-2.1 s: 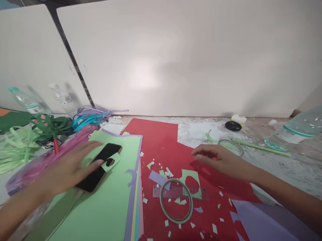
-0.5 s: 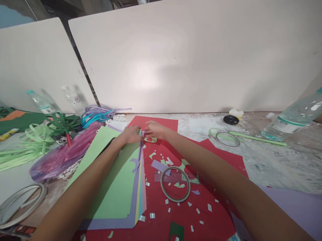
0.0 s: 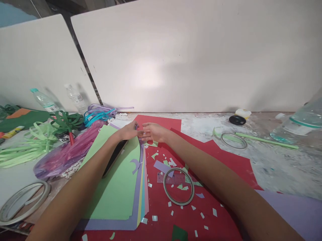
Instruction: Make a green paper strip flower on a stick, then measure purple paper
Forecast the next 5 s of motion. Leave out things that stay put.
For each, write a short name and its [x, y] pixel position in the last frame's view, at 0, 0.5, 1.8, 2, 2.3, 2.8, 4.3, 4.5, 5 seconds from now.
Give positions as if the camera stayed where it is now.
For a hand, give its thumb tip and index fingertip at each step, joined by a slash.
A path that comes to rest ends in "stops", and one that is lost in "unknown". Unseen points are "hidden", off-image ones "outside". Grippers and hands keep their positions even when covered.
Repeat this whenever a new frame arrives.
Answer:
left hand: [143, 131]/[140, 129] [139, 133]/[135, 122] [134, 130]/[137, 123] [135, 130]/[134, 127] [135, 130]/[134, 129] [131, 129]/[132, 127] [139, 130]/[136, 132] stops
right hand: [141, 125]/[139, 126] [139, 131]/[138, 131] [138, 140]/[139, 140] [138, 140]/[139, 139] [137, 141]/[139, 139] [136, 139]/[138, 137] [135, 142]/[137, 140] [135, 141]/[136, 141] [135, 139]/[139, 142]

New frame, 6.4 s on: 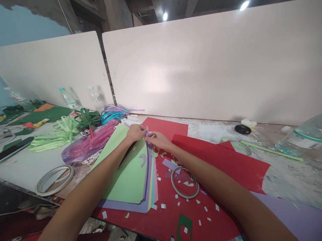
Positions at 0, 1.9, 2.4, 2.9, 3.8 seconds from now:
stack of green and purple paper sheets: [124, 167] [118, 165] [119, 169] [123, 168] [122, 169]
right hand: [146, 138]/[149, 139] [147, 137]/[147, 137] [161, 132]/[157, 132] [147, 137]/[149, 143] [147, 139]/[147, 139]

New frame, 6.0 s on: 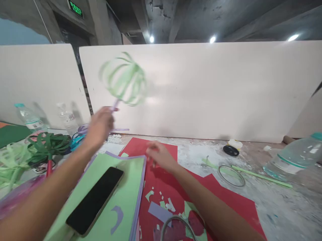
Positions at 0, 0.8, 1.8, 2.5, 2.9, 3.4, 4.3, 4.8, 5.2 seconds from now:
light green paper strip flower on a stick: [124, 82] [270, 133] [243, 141] [239, 142] [238, 145] [235, 141] [243, 147] [252, 143] [248, 142]
left hand: [117, 107]/[122, 109] [202, 157]/[201, 153] [197, 167]/[195, 164] [195, 166]/[191, 163] [196, 165]/[194, 162] [195, 162]/[189, 162] [185, 157]/[185, 164] [191, 154]/[190, 160] [193, 159]/[188, 164]
right hand: [148, 150]/[147, 146] [201, 144]/[192, 144] [193, 150]/[190, 150] [188, 151]/[187, 151] [190, 152]/[189, 153] [189, 150]/[188, 146] [191, 151]/[185, 149] [192, 148]/[188, 145] [192, 148]/[193, 148]

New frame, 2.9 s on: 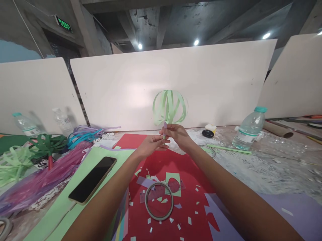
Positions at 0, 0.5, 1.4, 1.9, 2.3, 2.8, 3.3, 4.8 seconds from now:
light green paper strip flower on a stick: [170, 108] [170, 106] [171, 107] [175, 105] [175, 106] [173, 108] [169, 107] [173, 107]
left hand: [168, 139]/[170, 140] [167, 138]/[165, 140] [161, 136]/[161, 141] [164, 132]/[166, 138] [167, 137]/[165, 142] [167, 139]/[164, 141] [166, 137]/[166, 139] [162, 140]/[161, 138]

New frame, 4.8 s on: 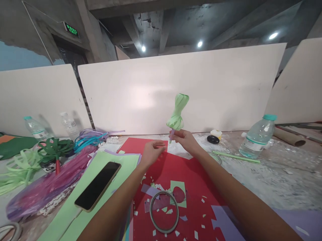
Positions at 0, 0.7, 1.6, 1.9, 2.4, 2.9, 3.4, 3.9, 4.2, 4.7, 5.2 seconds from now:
black smartphone with white charging cable: [99, 185] [99, 185] [104, 178] [110, 173] [147, 155] [164, 162] [163, 164] stops
light green paper strip flower on a stick: [178, 113] [183, 134] [186, 136] stops
left hand: [167, 146]/[165, 143] [165, 154]/[167, 160] [107, 181]/[100, 169] [119, 167]/[106, 152] [143, 143]/[147, 140] [153, 162]/[154, 151] [153, 164]/[154, 153] stops
right hand: [171, 135]/[169, 134] [198, 134]/[198, 132] [204, 171]/[203, 175] [178, 177]/[174, 174] [146, 173]/[147, 151] [168, 182]/[164, 158] [166, 183]/[162, 161] [174, 162]/[157, 178] [172, 164]/[158, 181] [164, 175]/[161, 173] [160, 186]/[163, 168]

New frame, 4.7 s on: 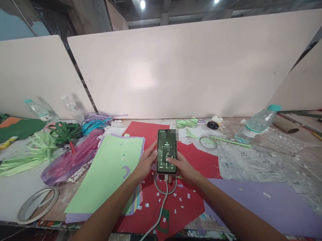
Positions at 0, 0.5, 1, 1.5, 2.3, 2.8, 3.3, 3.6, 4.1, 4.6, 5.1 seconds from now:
black smartphone with white charging cable: [167, 151] [166, 150] [165, 151] [166, 151] [165, 152] [163, 150] [162, 151] [162, 151] [162, 152] [162, 153] [150, 159]
left hand: [159, 150]/[158, 139] [158, 149]/[158, 139] [161, 151]/[159, 139] [163, 155]/[160, 139] [157, 149]/[157, 140] [156, 147]/[155, 140] [156, 147]/[157, 141] [159, 151]/[158, 140] [162, 157]/[159, 143] [161, 154]/[157, 143] [144, 148]/[146, 144]
right hand: [167, 157]/[164, 155] [163, 166]/[165, 151] [168, 169]/[162, 150] [163, 167]/[164, 151] [164, 165]/[164, 150] [163, 172]/[163, 148] [162, 173]/[164, 151] [163, 172]/[163, 151] [165, 173]/[164, 152] [162, 167]/[165, 148] [153, 176]/[155, 150]

